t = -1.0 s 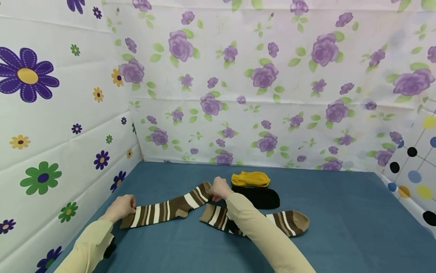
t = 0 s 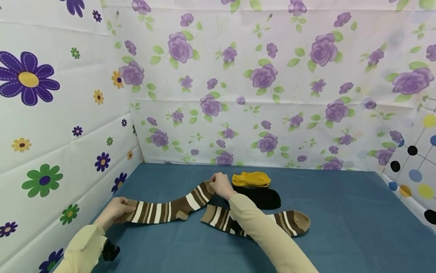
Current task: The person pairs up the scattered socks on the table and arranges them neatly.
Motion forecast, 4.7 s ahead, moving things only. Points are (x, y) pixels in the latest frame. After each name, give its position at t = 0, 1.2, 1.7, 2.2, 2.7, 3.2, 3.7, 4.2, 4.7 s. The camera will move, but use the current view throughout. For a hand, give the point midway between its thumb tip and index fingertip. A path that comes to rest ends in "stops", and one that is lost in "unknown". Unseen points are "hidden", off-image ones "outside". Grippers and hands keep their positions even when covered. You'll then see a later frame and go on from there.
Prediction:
brown striped sock: (172, 209) (190, 192) (197, 190) (208, 189) (218, 190) (225, 191) (231, 192) (235, 194) (240, 197)
left hand: (131, 206) (149, 183) (157, 178) (168, 175) (178, 173) (184, 174) (190, 176) (192, 177) (197, 179)
right hand: (209, 183) (224, 170) (232, 167) (243, 168) (253, 169) (261, 169) (267, 171) (273, 173) (278, 176)

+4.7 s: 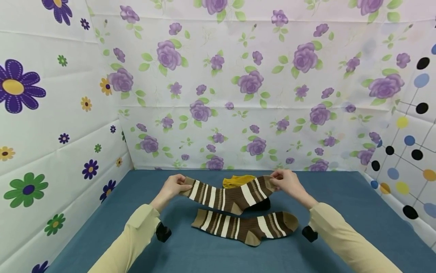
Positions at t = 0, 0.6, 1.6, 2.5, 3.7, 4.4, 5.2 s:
brown striped sock: (230, 199) (236, 203) (243, 215) (246, 226) stops
left hand: (187, 183) (192, 186) (200, 196) (202, 209) (200, 213) (201, 205) (218, 225)
right hand: (266, 178) (273, 182) (281, 195) (286, 206) (287, 212) (283, 205) (267, 226)

